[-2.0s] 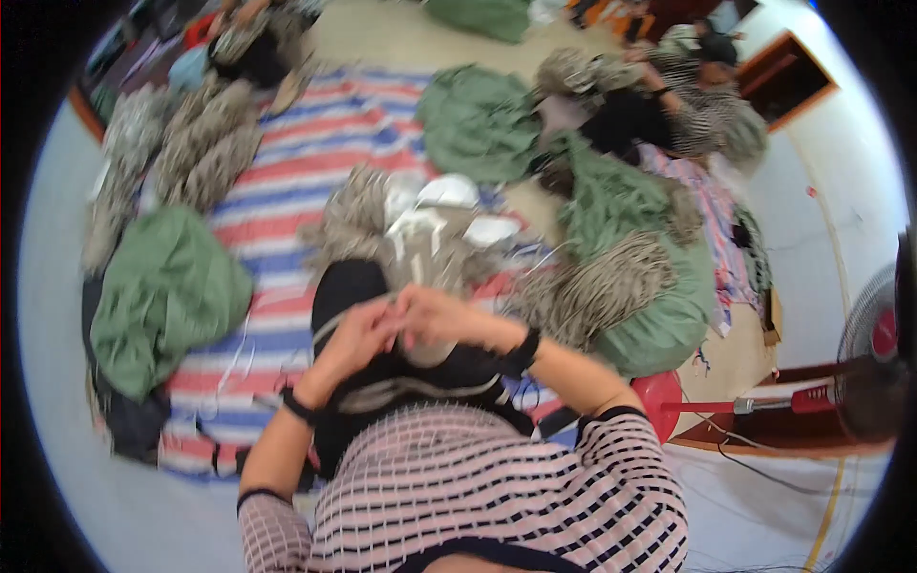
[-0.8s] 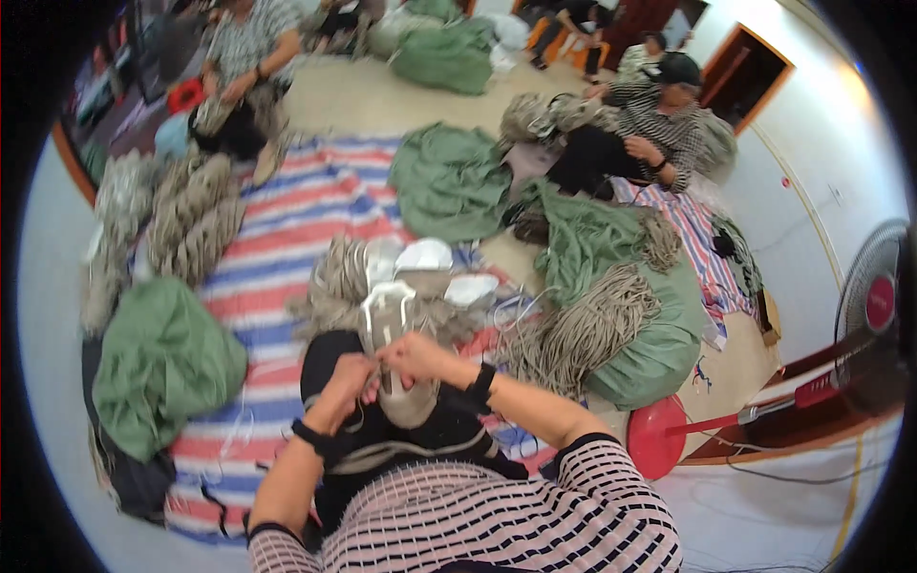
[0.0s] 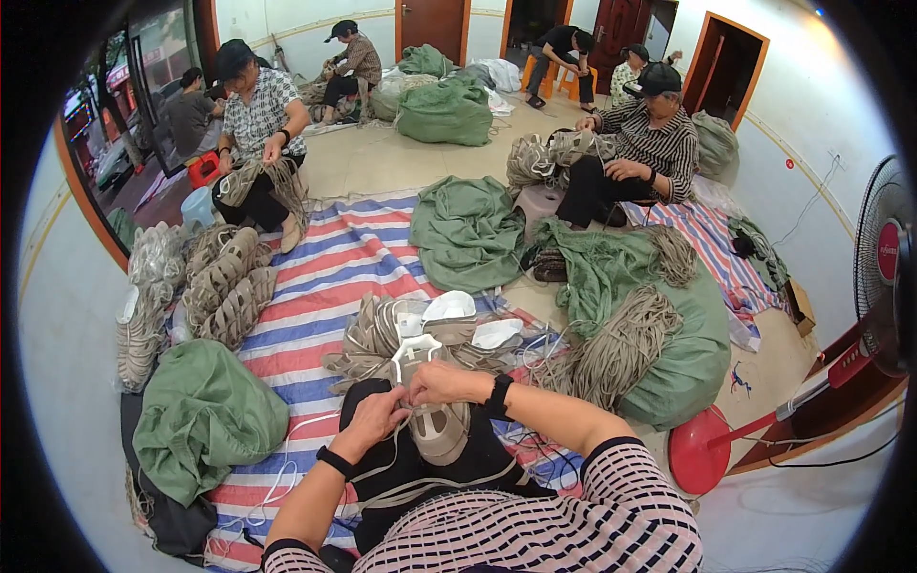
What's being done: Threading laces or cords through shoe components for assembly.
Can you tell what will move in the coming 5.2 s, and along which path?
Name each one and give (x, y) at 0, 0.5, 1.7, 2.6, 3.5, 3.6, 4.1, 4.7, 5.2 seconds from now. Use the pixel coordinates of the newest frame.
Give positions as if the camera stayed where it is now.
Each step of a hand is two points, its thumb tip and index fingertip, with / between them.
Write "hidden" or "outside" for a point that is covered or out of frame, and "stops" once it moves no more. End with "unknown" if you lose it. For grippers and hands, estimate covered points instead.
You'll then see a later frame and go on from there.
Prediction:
beige shoe upper with white trim: (431, 401) (443, 402) (448, 392) (441, 404) (457, 391) (456, 392) (454, 389) (449, 395) (440, 405)
flat beige shoelace: (408, 405) (437, 408) (442, 397) (456, 388) (475, 394) (474, 393) (468, 390) (435, 404) (423, 410)
left hand: (408, 414)/(405, 401) (430, 423)/(413, 403) (413, 411)/(406, 404) (413, 414)/(410, 402) (446, 390)/(436, 384) (445, 390)/(435, 384) (375, 355)/(377, 352) (179, 466)/(177, 459) (191, 504)/(194, 503)
right hand: (419, 401)/(413, 401) (445, 378)/(441, 377) (445, 391)/(439, 386) (539, 259)/(535, 256) (482, 381)/(490, 401) (481, 381)/(490, 399) (608, 336)/(601, 329) (679, 361)/(680, 354) (697, 378)/(699, 373)

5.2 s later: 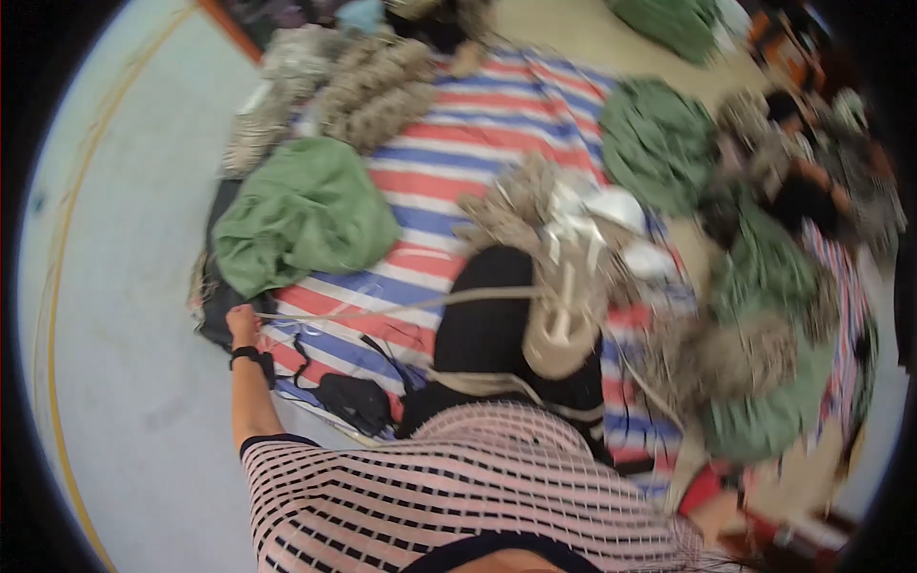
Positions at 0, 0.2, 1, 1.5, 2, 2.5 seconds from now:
flat beige shoelace: (547, 294) (555, 293) (564, 301) (571, 293) (574, 305) (575, 291)
left hand: (269, 292)/(272, 293) (323, 253)/(323, 252) (569, 311)/(574, 288) (569, 308)/(580, 294) (574, 304)/(578, 301) (572, 299)/(577, 297)
right hand: (770, 445)/(774, 441) (741, 361)/(746, 345) (589, 311)/(586, 320) (587, 308)/(583, 314) (588, 321)/(599, 294) (579, 318)/(587, 296)

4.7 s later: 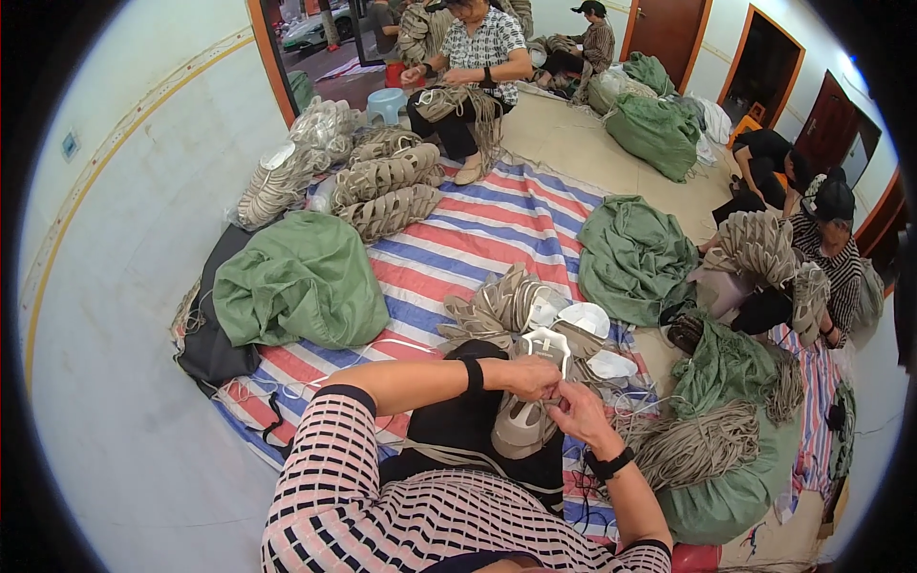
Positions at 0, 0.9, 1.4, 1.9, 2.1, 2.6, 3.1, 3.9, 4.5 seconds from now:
flat beige shoelace: (550, 398) (551, 397) (523, 363) (527, 387) (527, 389) (537, 404) (542, 387) (521, 378) (528, 384)
left hand: (542, 394)/(544, 390) (544, 393)/(547, 388) (464, 224)/(469, 216) (365, 261)/(365, 243) (475, 346)/(485, 329) (524, 385)/(531, 378) (527, 377)/(525, 372) (487, 325)/(468, 329) (521, 246)/(506, 259)
right hand: (551, 409)/(560, 397) (551, 408)/(558, 399) (556, 407)/(561, 403) (560, 403)/(558, 394) (561, 422)/(561, 409) (561, 426)/(559, 424) (576, 383)/(572, 377) (577, 366)/(570, 353) (564, 387)/(563, 392)

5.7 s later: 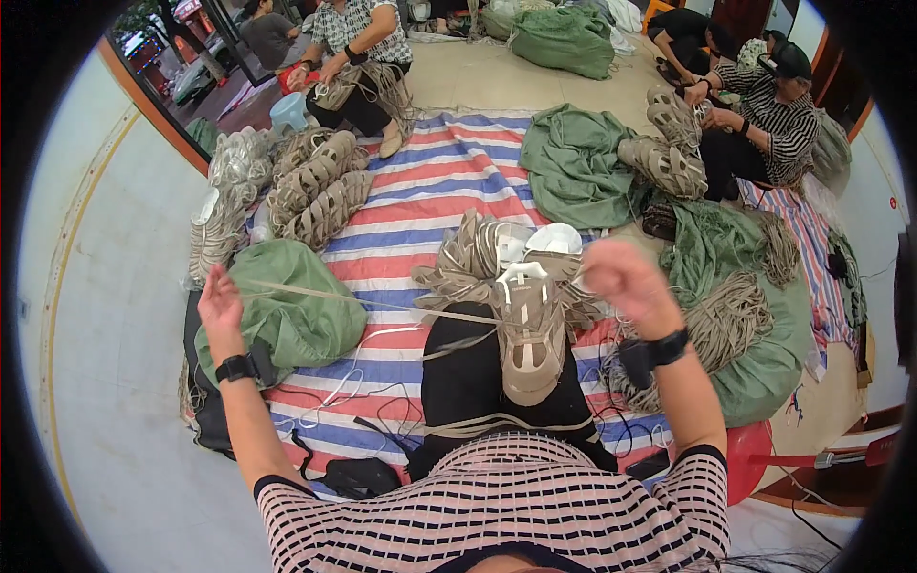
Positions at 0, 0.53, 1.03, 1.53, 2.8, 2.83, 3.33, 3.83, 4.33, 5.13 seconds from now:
flat beige shoelace: (502, 327) (524, 336) (512, 343) (532, 334) (508, 334) (507, 335) (537, 324) (579, 325) (555, 330) (519, 335)
left hand: (209, 273)/(214, 263) (214, 385)/(214, 380) (193, 388)/(194, 387) (493, 322)/(489, 321) (503, 354)/(494, 339) (503, 362)/(495, 346) (485, 307)/(482, 301) (498, 320)/(496, 315) (515, 331)/(510, 329) (504, 343)/(494, 332)
right hand: (601, 256)/(596, 266) (778, 320)/(774, 313) (803, 378)/(799, 378) (672, 285)/(665, 279) (510, 327)/(509, 324) (510, 328)/(509, 325) (644, 252)/(627, 246) (798, 268)/(797, 266) (654, 255)/(640, 254) (523, 323)/(529, 332)

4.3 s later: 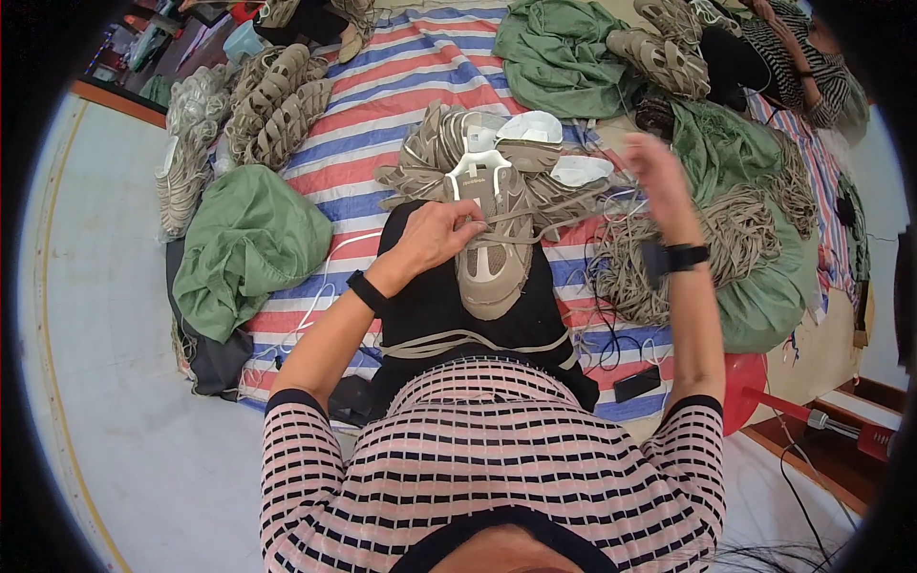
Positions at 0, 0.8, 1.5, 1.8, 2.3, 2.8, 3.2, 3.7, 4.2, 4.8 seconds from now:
flat beige shoelace: (523, 225) (482, 232) (508, 224) (502, 225) (498, 232) (496, 226) (500, 223) (496, 228) (485, 233) (485, 229)
left hand: (475, 228)/(469, 226) (464, 242)/(451, 230) (469, 216)/(473, 207) (476, 205)/(475, 195) (481, 296)/(494, 267) (479, 298)/(500, 273) (475, 299)/(496, 279) (463, 258)/(477, 235) (474, 243)/(473, 231) (474, 232)/(473, 225)
right hand: (642, 142)/(625, 140) (483, 218)/(491, 228) (552, 184)/(545, 193) (521, 219)/(525, 222) (511, 243)/(516, 228) (507, 225)/(511, 231) (518, 193)/(521, 178) (525, 232)/(525, 212) (498, 239)/(503, 228) (499, 219)/(504, 216)

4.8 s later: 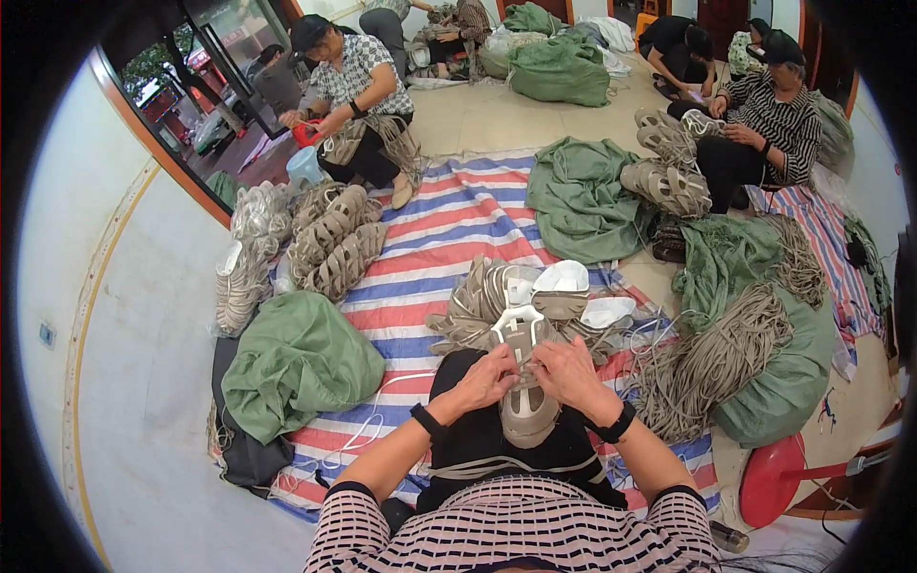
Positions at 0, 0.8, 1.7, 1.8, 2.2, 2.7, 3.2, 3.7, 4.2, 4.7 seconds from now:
flat beige shoelace: (524, 375) (533, 371) (511, 368) (506, 369) (516, 373) (532, 373) (530, 373) (527, 377) (507, 365) (471, 372)
left hand: (515, 379)/(514, 373) (520, 376)/(514, 358) (367, 315)/(369, 304) (330, 342)/(333, 333) (438, 361)/(436, 362) (519, 364)/(515, 357) (519, 372)/(522, 362) (522, 380)/(529, 372) (472, 311)/(477, 304) (190, 308)/(189, 315)
right hand: (536, 367)/(540, 364) (558, 352)/(555, 361) (569, 369)/(572, 385) (573, 363)/(574, 374) (553, 348)/(547, 350) (550, 371)/(546, 372) (542, 376)/(544, 377) (543, 368)/(540, 339) (540, 365)/(547, 350) (558, 366)/(559, 359)

